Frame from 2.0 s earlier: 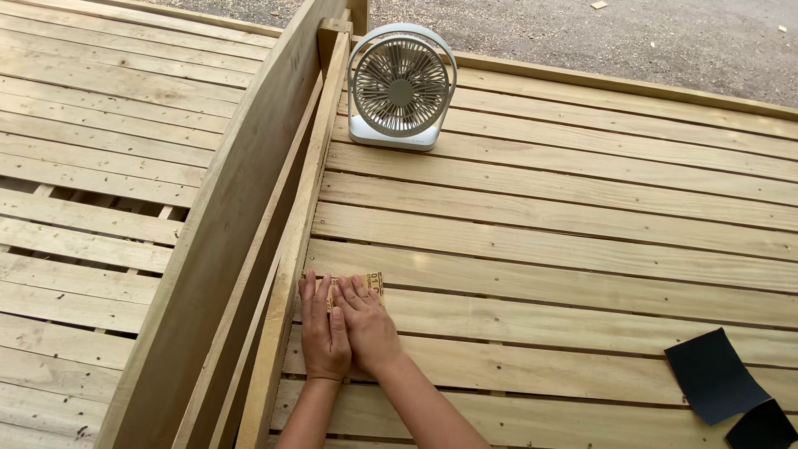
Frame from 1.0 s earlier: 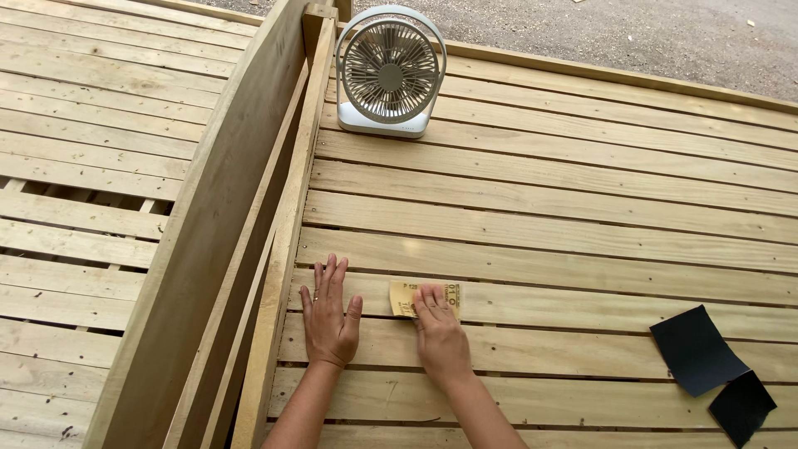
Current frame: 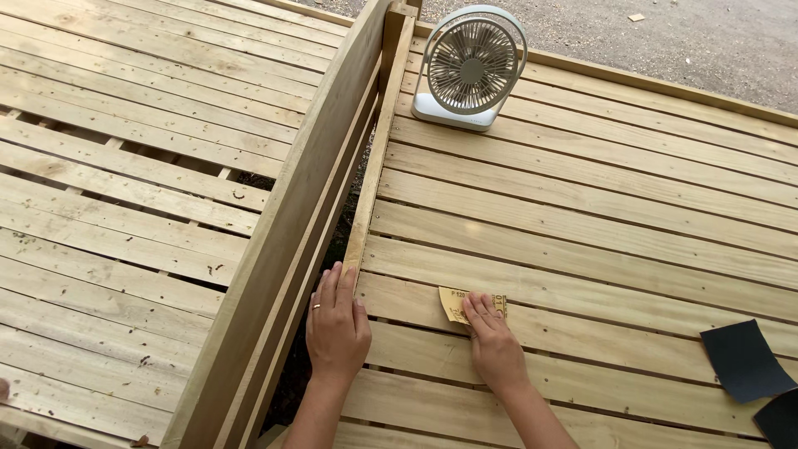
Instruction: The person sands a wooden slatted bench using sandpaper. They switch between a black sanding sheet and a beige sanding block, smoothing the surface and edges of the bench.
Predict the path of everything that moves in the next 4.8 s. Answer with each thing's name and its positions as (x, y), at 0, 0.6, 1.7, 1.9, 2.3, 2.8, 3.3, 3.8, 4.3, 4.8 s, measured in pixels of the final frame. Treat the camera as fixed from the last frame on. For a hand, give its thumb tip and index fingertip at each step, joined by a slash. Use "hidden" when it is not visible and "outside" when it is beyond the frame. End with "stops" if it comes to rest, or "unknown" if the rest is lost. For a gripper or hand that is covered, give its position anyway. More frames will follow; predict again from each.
sandpaper piece, black with beige printed back: (471, 306) (429, 288) (411, 305) (404, 287) (410, 293) (437, 306) (430, 320) (429, 314) (411, 283) (459, 291)
left hand: (360, 299)/(353, 269) (330, 284)/(328, 260) (365, 282)/(336, 246) (363, 286)/(335, 250) (359, 288)/(336, 251) (397, 302)/(389, 265) (375, 296)/(368, 266) (381, 301)/(374, 267) (379, 306)/(370, 272) (391, 297)/(372, 258)
right hand: (459, 326)/(454, 299) (416, 301)/(417, 275) (367, 305)/(364, 276) (366, 300)/(362, 271) (373, 305)/(371, 279) (406, 315)/(402, 290) (402, 328)/(400, 302) (396, 320)/(396, 294) (379, 290)/(377, 263) (432, 290)/(438, 268)

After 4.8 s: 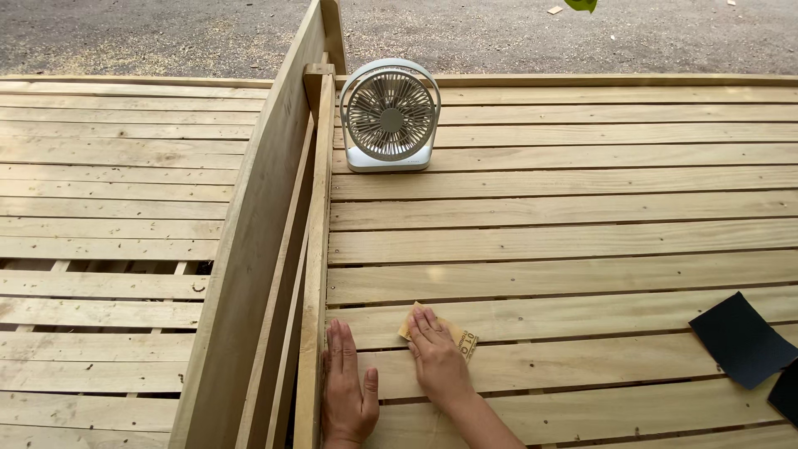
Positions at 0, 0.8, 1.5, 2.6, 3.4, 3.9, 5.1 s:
sandpaper piece, black with beige printed back: (439, 333) (382, 327) (467, 319) (399, 371) (508, 376) (453, 434) (605, 407)
left hand: (368, 362)/(340, 325) (356, 368)/(335, 331) (369, 368)/(343, 329) (360, 368)/(337, 329) (377, 371)/(362, 336) (370, 402)/(332, 369) (495, 448)/(452, 402)
right hand: (412, 340)/(413, 315) (369, 351)/(354, 332) (464, 339)/(443, 320) (389, 392)/(378, 371) (500, 392)/(486, 369) outside/(437, 426) (619, 410)/(596, 399)

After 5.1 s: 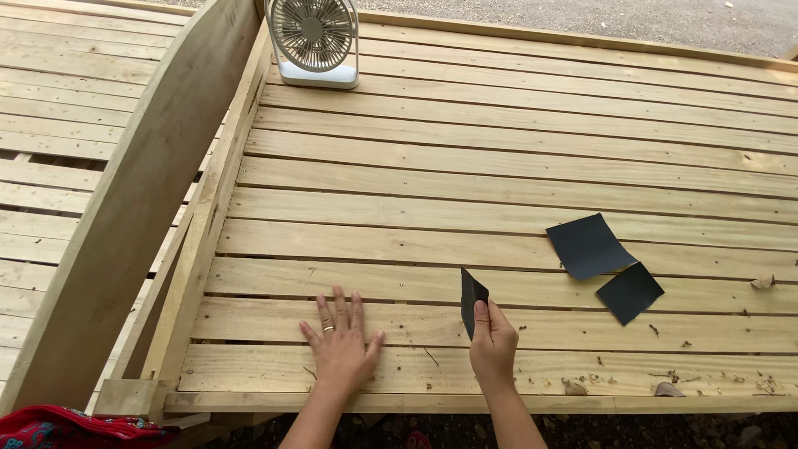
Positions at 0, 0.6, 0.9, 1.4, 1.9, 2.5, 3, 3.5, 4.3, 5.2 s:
sandpaper piece, black with beige printed back: (473, 302) (470, 319) (449, 326) (452, 336) (465, 338) (580, 341) (690, 403) (648, 401) outside outside
small greyish dry leaf: (668, 390) (668, 390) (668, 390) (668, 390) (668, 390) (668, 390) hidden hidden (669, 413) hidden
left hand: (380, 332)/(352, 296) (405, 350)/(405, 318) (331, 370)/(322, 356) (374, 386)/(386, 366) (391, 366)/(395, 363) (472, 326)/(472, 326) (534, 395)/(565, 387) (513, 406)/(531, 360) (646, 420)/(662, 365) outside
right hand: (480, 301)/(470, 298) (485, 314)/(466, 332) (468, 319)/(448, 335) (469, 328)/(456, 352) (489, 328)/(471, 353) (616, 339)/(589, 336) (730, 413)/(697, 403) (683, 408)/(652, 394) outside outside

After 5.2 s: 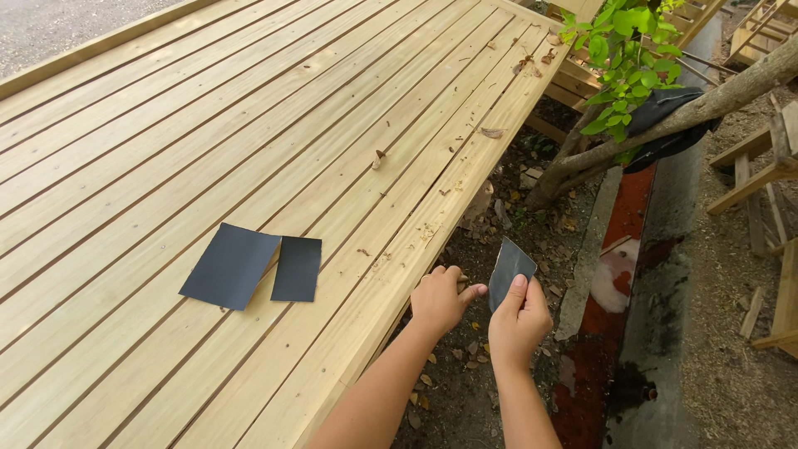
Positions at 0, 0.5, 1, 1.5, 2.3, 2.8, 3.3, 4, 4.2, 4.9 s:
sandpaper piece, black with beige printed back: (510, 273) (469, 271) (485, 229) (498, 198) (531, 156) (546, 104) (462, 102) (402, 149) (431, 153) (487, 130)
small black sandpaper sheet: (297, 268) (296, 270) (372, 218) (293, 212) stops
left hand: (480, 288)/(456, 286) (373, 289)/(346, 248) (431, 245)/(427, 213) (468, 206)/(457, 175) (472, 161)/(462, 158) (520, 137)/(512, 143) (442, 154)/(438, 157) (314, 192)/(309, 175) (353, 187)/(347, 175) (395, 169)/(390, 168)
right hand: (517, 276)/(507, 274) (480, 266)/(470, 264) (495, 220)/(485, 224) (510, 189)/(500, 194) (542, 146)/(531, 151) (560, 95)/(545, 98) (474, 94)/(471, 116) (417, 135)/(405, 146) (444, 136)/(434, 154) (505, 117)/(490, 124)

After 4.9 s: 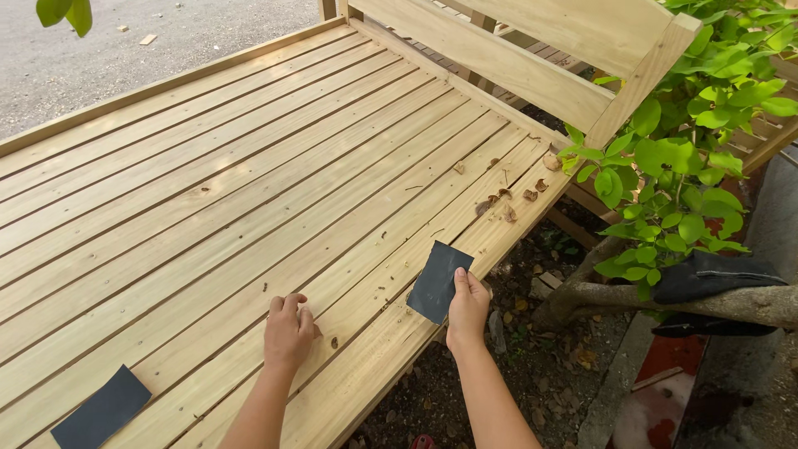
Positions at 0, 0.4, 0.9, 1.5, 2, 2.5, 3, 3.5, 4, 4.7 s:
sandpaper piece, black with beige printed back: (438, 281) (457, 275) (556, 266) (568, 248) (572, 242) (584, 230) (598, 215) (615, 186) (562, 201) (607, 191)
bunch of dry leaf scraps: (511, 200) (511, 200) (511, 200) (511, 200) (558, 175) hidden hidden hidden hidden hidden
left hand: (311, 313)/(308, 309) (373, 285)/(372, 284) (478, 266)/(458, 234) (518, 248)/(501, 206) (542, 219)/(530, 178) (547, 203)/(560, 180) (555, 199)/(544, 195) (572, 230)/(571, 231) (491, 203)/(473, 183) (533, 203)/(529, 180)
right hand: (462, 270)/(444, 271) (483, 264)/(469, 259) (577, 262)/(556, 275) (591, 244)/(573, 248) (592, 235)/(577, 241) (606, 222)/(590, 230) (618, 206)/(603, 211) (639, 176)/(624, 186) (580, 189)/(566, 191) (628, 181)/(616, 182)

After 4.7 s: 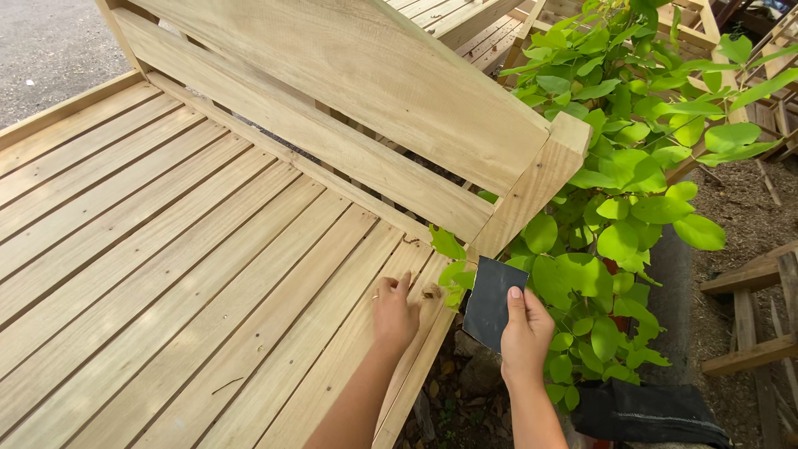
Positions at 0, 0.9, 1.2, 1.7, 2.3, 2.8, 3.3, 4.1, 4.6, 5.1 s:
sandpaper piece, black with beige printed back: (494, 302) (477, 288) (476, 297) (435, 271) (248, 350) (202, 440) outside outside outside outside
left hand: (417, 304)/(409, 274) (402, 264)/(399, 237) (417, 266)/(417, 250) (413, 284)/(419, 277) (284, 403)/(273, 366) outside outside outside outside outside
right hand: (516, 291)/(504, 287) (497, 274)/(486, 288) (494, 284)/(484, 294) (453, 256)/(440, 259) (254, 320)/(255, 345) (206, 403)/(208, 427) outside (83, 426)/outside outside outside

